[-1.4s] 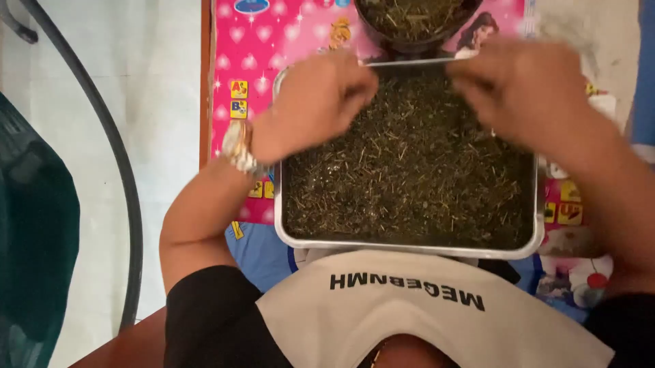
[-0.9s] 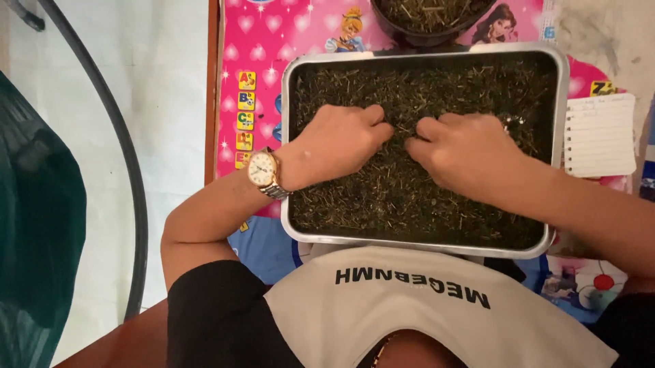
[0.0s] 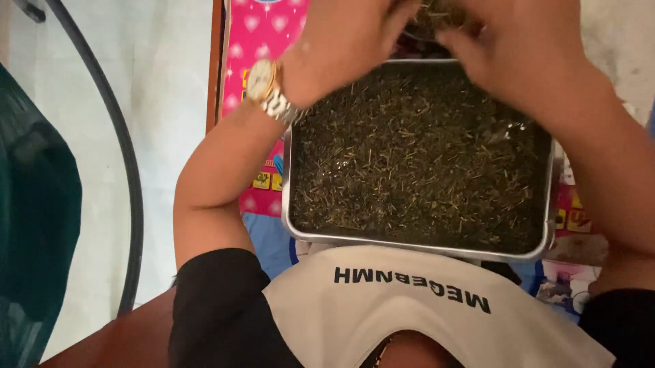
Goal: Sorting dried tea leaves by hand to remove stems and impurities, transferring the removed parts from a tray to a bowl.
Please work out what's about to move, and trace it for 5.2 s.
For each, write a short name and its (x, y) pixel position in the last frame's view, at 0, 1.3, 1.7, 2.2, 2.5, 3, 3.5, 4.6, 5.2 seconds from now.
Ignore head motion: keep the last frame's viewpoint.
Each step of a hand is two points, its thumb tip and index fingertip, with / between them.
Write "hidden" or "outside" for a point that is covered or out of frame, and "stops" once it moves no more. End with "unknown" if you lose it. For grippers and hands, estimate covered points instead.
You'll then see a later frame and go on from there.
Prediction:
right hand: (444, 34)/(451, 26) (434, 124)/(449, 133) (430, 148)/(431, 115) (409, 170)/(406, 140) (420, 156)/(441, 149) (436, 134)/(437, 122) (415, 138)/(437, 144) (461, 205)/(460, 141) (442, 160)/(420, 92)

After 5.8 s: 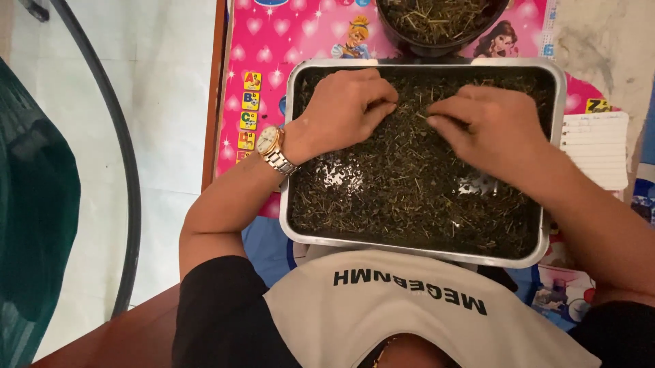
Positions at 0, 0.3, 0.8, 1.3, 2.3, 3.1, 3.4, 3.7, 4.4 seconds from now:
left hand: (393, 107)/(396, 99) (394, 121)/(403, 97) (395, 123)/(397, 119) (389, 107)/(388, 110) (395, 108)/(394, 85) (397, 105)/(385, 105) (404, 90)/(398, 90) outside (368, 99)/(347, 99)
right hand: (432, 118)/(429, 109) (424, 124)/(426, 121) (440, 101)/(438, 101) (431, 95)/(419, 83) (442, 47)/(436, 48) (437, 100)/(434, 92) (443, 96)/(450, 97) (452, 18)/(450, 8) (432, 135)/(430, 98)

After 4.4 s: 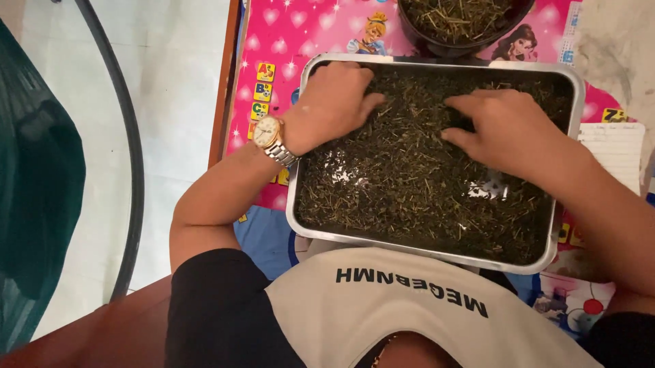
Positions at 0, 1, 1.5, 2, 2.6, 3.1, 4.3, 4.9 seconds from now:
left hand: (383, 99)/(361, 98) (386, 133)/(392, 135) (383, 144)/(379, 148) (424, 146)/(404, 135) (399, 112)/(407, 115) (401, 107)/(404, 106) (395, 105)/(393, 98) (393, 110)/(395, 104)
right hand: (445, 139)/(445, 102) (431, 127)/(421, 119) (441, 141)/(441, 137) unknown

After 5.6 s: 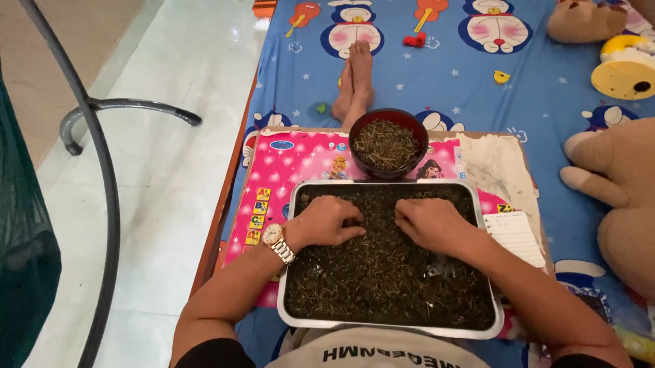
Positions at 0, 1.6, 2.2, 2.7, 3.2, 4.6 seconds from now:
right hand: (400, 220)/(402, 221) (231, 200)/(222, 172) (391, 262)/(395, 234) (389, 238)/(385, 233) (391, 241)/(393, 235) (388, 242)/(393, 243)

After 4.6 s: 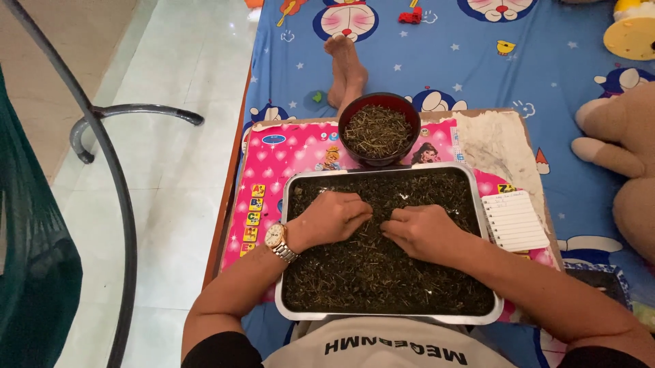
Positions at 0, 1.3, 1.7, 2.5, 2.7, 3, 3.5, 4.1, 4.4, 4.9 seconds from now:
left hand: (370, 213)/(369, 213) (373, 231)/(371, 221) (372, 233)/(371, 222) (365, 219)/(363, 215) (361, 217)/(359, 220) (361, 217)/(356, 216) (371, 227)/(371, 223) (350, 191)/(356, 189) (373, 196)/(366, 200) (380, 216)/(380, 210)
right hand: (383, 230)/(388, 231) (392, 231)/(396, 230) (386, 228)/(395, 227) (378, 194)/(375, 176) (388, 241)/(390, 224) (393, 235)/(397, 232) (388, 229)/(394, 224) (402, 200)/(395, 194) (398, 205)/(402, 204) (402, 216)/(407, 212)

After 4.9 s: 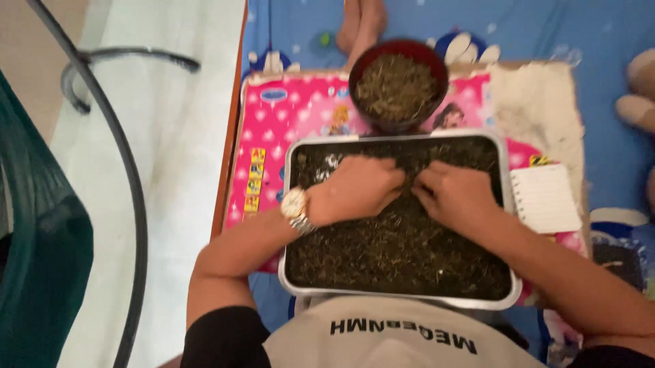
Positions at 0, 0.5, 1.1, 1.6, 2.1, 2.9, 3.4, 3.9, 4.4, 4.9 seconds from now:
left hand: (395, 194)/(395, 186) (384, 202)/(382, 193) (391, 196)/(384, 183) (351, 183)/(345, 162) (375, 197)/(376, 188) (384, 197)/(377, 185) (387, 198)/(373, 188) (384, 215)/(377, 197) (382, 198)/(373, 195) (379, 192)/(378, 189)
right hand: (419, 192)/(425, 188) (418, 191)/(422, 190) (415, 156)/(420, 155) (411, 190)/(417, 172) (406, 200)/(406, 195) (404, 190)/(408, 190) (418, 171)/(425, 173) (393, 199)/(396, 173) (399, 200)/(398, 195) (394, 217)/(396, 199)

